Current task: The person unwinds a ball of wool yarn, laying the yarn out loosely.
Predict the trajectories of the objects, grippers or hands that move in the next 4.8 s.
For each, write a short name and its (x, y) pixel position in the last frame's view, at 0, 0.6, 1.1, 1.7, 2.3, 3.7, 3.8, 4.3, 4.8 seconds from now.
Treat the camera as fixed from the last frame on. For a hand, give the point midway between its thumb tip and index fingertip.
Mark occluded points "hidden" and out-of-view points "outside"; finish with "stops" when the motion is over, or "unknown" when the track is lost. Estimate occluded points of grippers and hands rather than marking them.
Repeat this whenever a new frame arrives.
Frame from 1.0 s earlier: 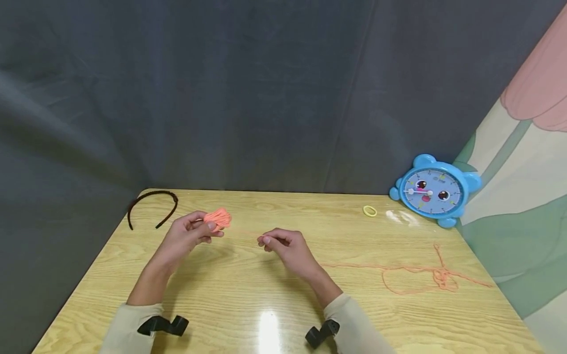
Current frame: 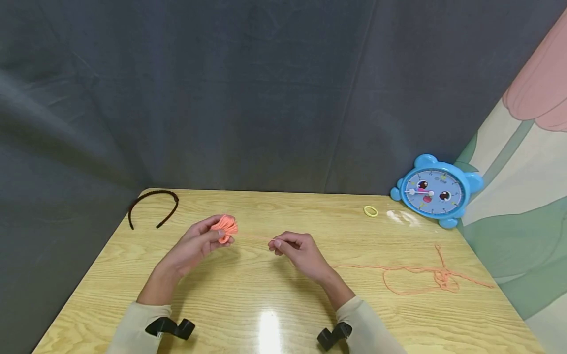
orange ball of wool yarn: (225, 228) (227, 232) (221, 228) (220, 229) (218, 229) (200, 231) (200, 231) (209, 235) (208, 239)
left hand: (236, 224) (239, 225) (234, 220) (233, 218) (231, 219) (221, 221) (221, 222) (228, 228) (229, 233)
right hand: (278, 245) (283, 244) (295, 232) (300, 235) (307, 240) (374, 216) (380, 215) (394, 216) (392, 218)

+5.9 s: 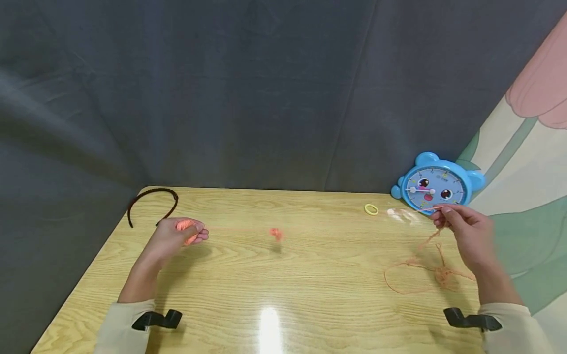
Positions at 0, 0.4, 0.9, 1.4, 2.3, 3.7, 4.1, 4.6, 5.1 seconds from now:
orange ball of wool yarn: (187, 231) (185, 230) (186, 230) (195, 231) (201, 230) (200, 229) (198, 229) (188, 226) (186, 225)
left hand: (210, 227) (207, 225) (209, 224) (217, 226) (224, 226) (223, 225) (222, 224) (212, 219) (209, 217)
right hand: (444, 208) (485, 216) (481, 244) (466, 246) (345, 225) (289, 248) (293, 240) (335, 224) (375, 219)

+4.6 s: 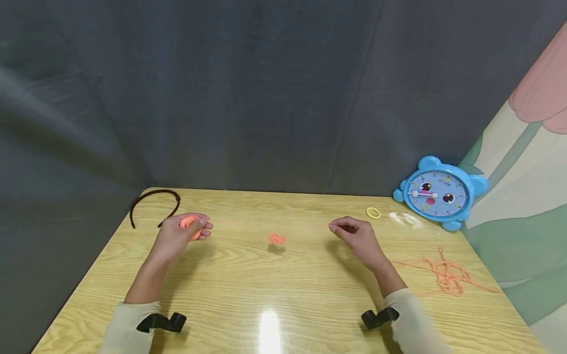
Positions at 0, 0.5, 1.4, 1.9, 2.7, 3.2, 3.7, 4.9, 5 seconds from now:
left hand: (214, 220) (211, 219) (207, 217) (204, 215) (209, 218) (211, 218) (212, 219) (216, 221) (217, 221)
right hand: (337, 227) (377, 222) (459, 229) (487, 247) (468, 259) (406, 237) (329, 236) (280, 247) (279, 250)

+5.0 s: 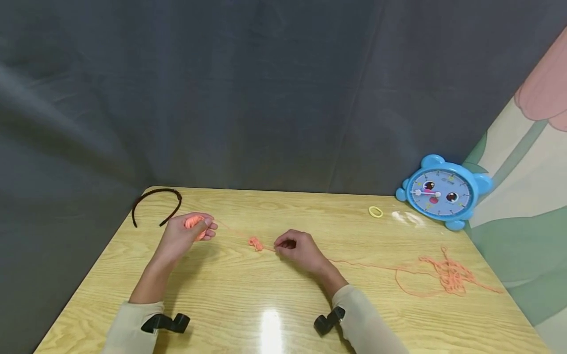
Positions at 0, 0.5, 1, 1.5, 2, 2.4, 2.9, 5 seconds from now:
right hand: (281, 249) (281, 251) (284, 249) (312, 234) (348, 224) (372, 218) (412, 214) unknown

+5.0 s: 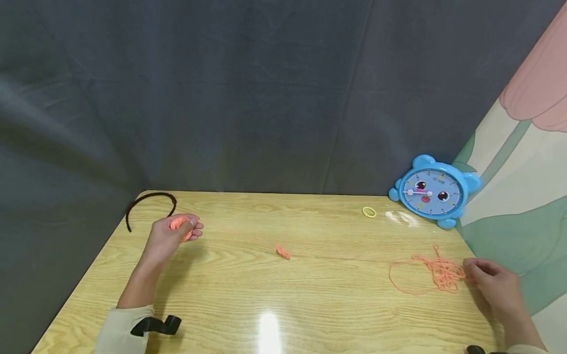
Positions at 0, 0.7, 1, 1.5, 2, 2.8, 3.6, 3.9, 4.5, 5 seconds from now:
orange ball of wool yarn: (181, 228) (184, 229) (184, 228) (182, 228) (182, 227) (182, 227) (175, 225) (172, 225) stops

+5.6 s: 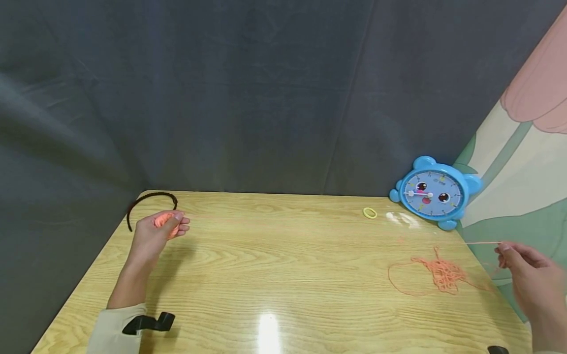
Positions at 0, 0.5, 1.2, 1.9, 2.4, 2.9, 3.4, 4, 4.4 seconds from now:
orange ball of wool yarn: (167, 224) (161, 224) (165, 223) (179, 226) (191, 229) (203, 231) (208, 233) (220, 241) (227, 244)
left hand: (189, 215) (183, 214) (187, 214) (202, 218) (215, 221) (227, 225) (231, 227) (237, 235) (238, 237)
right hand: (503, 244) (490, 261) (480, 263) (408, 229) (303, 223) (249, 229) (250, 233) (268, 226) (284, 224)

